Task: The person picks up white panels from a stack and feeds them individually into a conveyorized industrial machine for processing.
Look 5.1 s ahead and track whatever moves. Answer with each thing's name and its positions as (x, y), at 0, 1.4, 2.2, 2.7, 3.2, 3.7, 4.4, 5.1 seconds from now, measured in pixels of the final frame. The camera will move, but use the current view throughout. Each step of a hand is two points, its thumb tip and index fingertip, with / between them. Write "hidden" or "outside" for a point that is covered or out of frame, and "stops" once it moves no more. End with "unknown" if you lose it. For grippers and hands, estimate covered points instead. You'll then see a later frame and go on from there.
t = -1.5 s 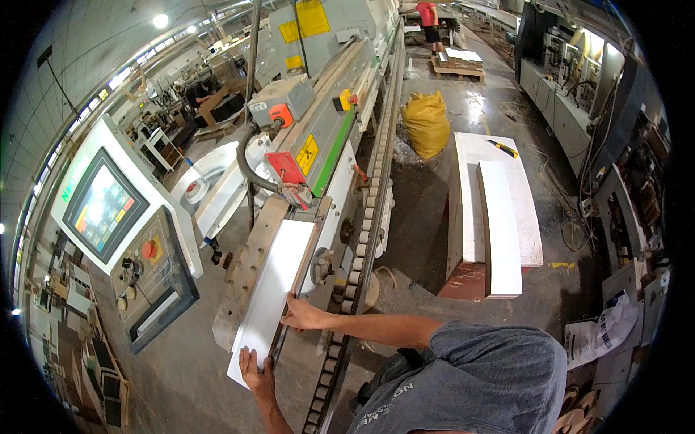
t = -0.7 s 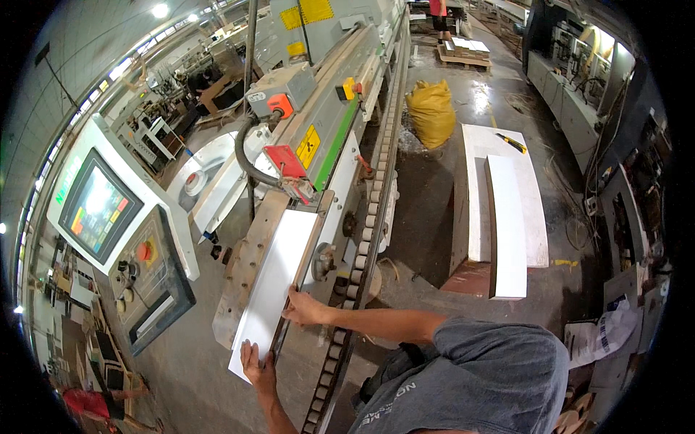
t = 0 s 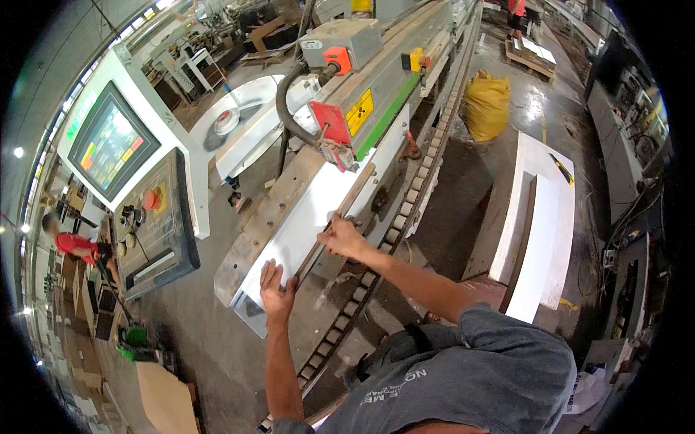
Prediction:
long white panel: (541, 250) (541, 259) (555, 263) (441, 253) (305, 302) (274, 274) (279, 264) (283, 258)
left hand: (291, 279)/(282, 268) (370, 243)/(365, 230) (395, 259)/(386, 244) (429, 299)/(407, 251) (310, 352)/(280, 320) (265, 323)/(258, 315) (264, 320)/(253, 307) (268, 315)/(257, 303)
right hand: (320, 236)/(337, 216) (544, 263)/(544, 269) (564, 257)/(561, 255) (452, 251)/(450, 244) (341, 295)/(345, 272) (292, 299)/(297, 269) (284, 292)/(301, 265) (290, 283)/(304, 258)

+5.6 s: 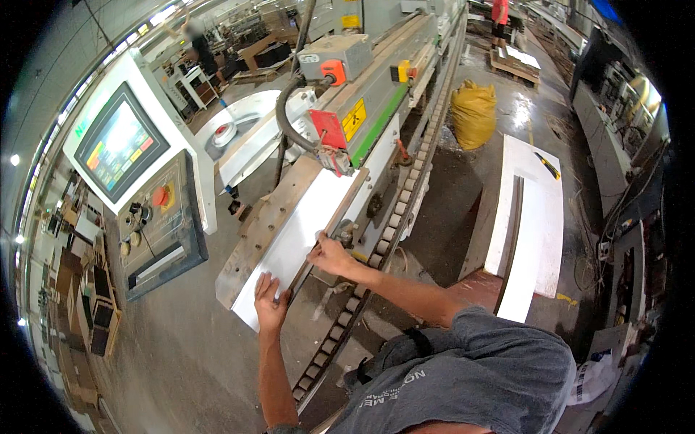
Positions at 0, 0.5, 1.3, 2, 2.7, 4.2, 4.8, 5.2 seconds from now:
long white panel: (296, 235) (311, 218) hidden hidden hidden hidden hidden hidden
long white panel: (528, 254) (528, 254) (525, 250) (540, 263) (435, 242) (285, 261) (286, 259) (291, 251)
left hand: (284, 293)/(276, 280) (315, 243)/(306, 234) (366, 245)/(361, 232) (379, 254)/(370, 239) (419, 299)/(397, 253) (265, 324)/(253, 310) (264, 322)/(253, 308) (269, 314)/(261, 299)
right hand: (310, 255)/(320, 237) (415, 215)/(415, 203) (523, 253)/(530, 258) (553, 251)/(553, 252) (454, 238)/(455, 233) (291, 283)/(304, 262) (291, 284)/(307, 260) (296, 273)/(311, 250)

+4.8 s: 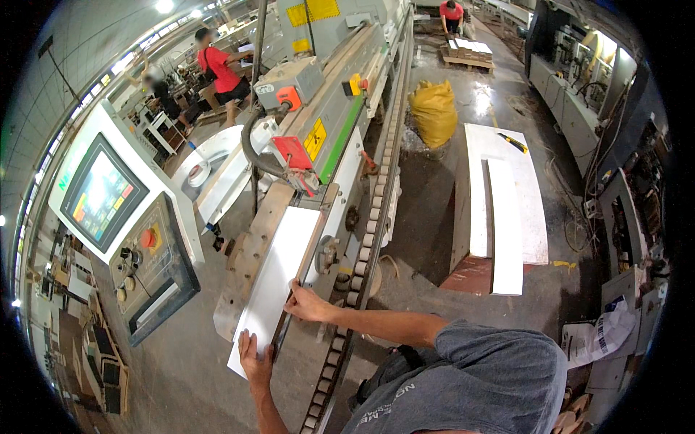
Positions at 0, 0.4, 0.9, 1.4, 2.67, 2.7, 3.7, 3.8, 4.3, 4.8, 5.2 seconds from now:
long white panel: (276, 282) (279, 274) (288, 247) (297, 231) hidden hidden hidden hidden hidden hidden hidden
long white panel: (506, 224) (506, 224) (506, 224) (506, 224) (510, 232) (512, 234) (387, 232) (358, 247) (282, 294) (276, 280) (277, 278)
left hand: (267, 348)/(254, 336) (271, 339)/(259, 326) (283, 308)/(272, 296) (305, 256)/(290, 246) (352, 273)/(344, 265) (352, 273)/(344, 265) (387, 315)/(359, 280) (363, 334)/(332, 303) (300, 365)/(268, 342) (274, 340)/(258, 332) (273, 338)/(257, 328)
right hand: (285, 306)/(297, 281) (288, 295)/(298, 270) (300, 261)/(310, 244) (451, 207)/(458, 192) (524, 233)/(523, 236) (525, 233)/(524, 237) (398, 266)/(404, 254) (378, 285)/(375, 273) (314, 308)/(315, 286) (289, 307)/(289, 284) (287, 307)/(289, 281)

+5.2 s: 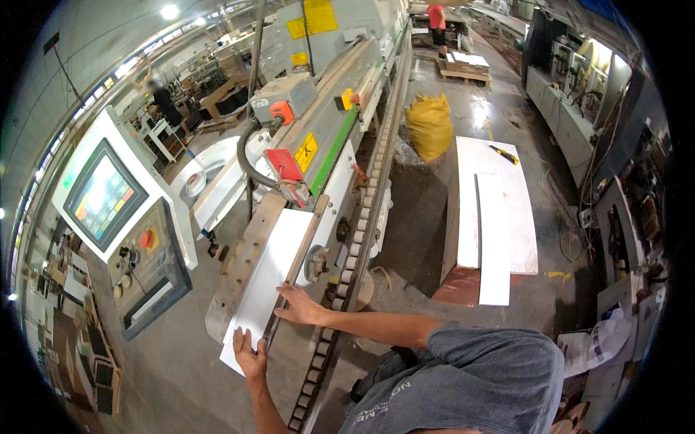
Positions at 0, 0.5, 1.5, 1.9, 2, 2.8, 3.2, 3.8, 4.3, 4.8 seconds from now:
long white panel: (268, 284) (268, 284) (276, 256) (285, 239) (288, 231) hidden hidden hidden hidden hidden
long white panel: (494, 237) (494, 237) (494, 237) (494, 237) (494, 237) (491, 239) (455, 241) (404, 260) (279, 295) (263, 294)
left hand: (263, 342)/(248, 332) (262, 343)/(248, 332) (278, 303)/(266, 294) (289, 264)/(279, 256) (293, 253)/(281, 245) (380, 260)/(370, 249) (462, 276)/(438, 243) (390, 318)/(377, 278) (292, 360)/(261, 331) (271, 342)/(250, 326)
right hand: (276, 312)/(279, 288) (276, 316)/(278, 291) (291, 272)/(294, 248) (387, 235)/(389, 224) (438, 232)/(444, 221) (493, 286)/(492, 284) (433, 288)/(432, 288) (414, 308)/(406, 303) (364, 311)/(358, 302) (299, 308)/(296, 296)

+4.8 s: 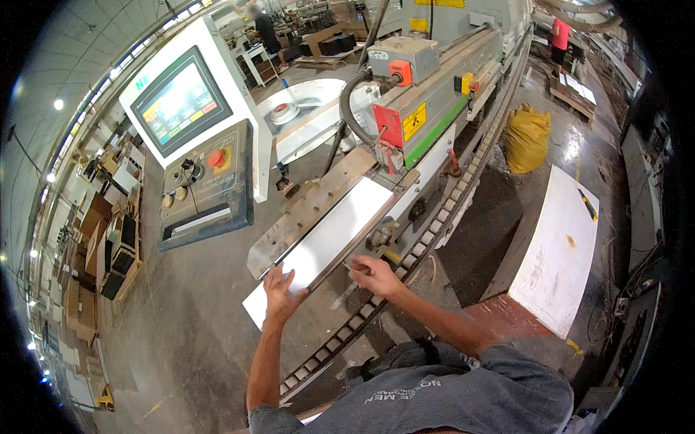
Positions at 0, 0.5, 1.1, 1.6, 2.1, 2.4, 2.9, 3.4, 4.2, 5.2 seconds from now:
long white panel: (320, 245) (325, 243) (324, 244) (328, 243) (330, 236) (334, 232) (361, 211) (375, 191) hidden hidden
left hand: (307, 293)/(294, 271) (303, 288)/(293, 270) (304, 288)/(292, 270) (302, 288)/(295, 271) (306, 284)/(299, 265) (326, 274)/(315, 256) (379, 230)/(365, 211) (427, 212)/(414, 198) (432, 383)/(436, 365) (428, 372)/(424, 359)
right hand: (352, 273)/(354, 260) (329, 267)/(339, 245) (323, 265)/(332, 246) (329, 263)/(339, 247) (332, 261)/(342, 244) (351, 251)/(356, 235) (404, 205)/(404, 192) (453, 266)/(449, 264) (456, 368)/(448, 361) (440, 369)/(431, 355)

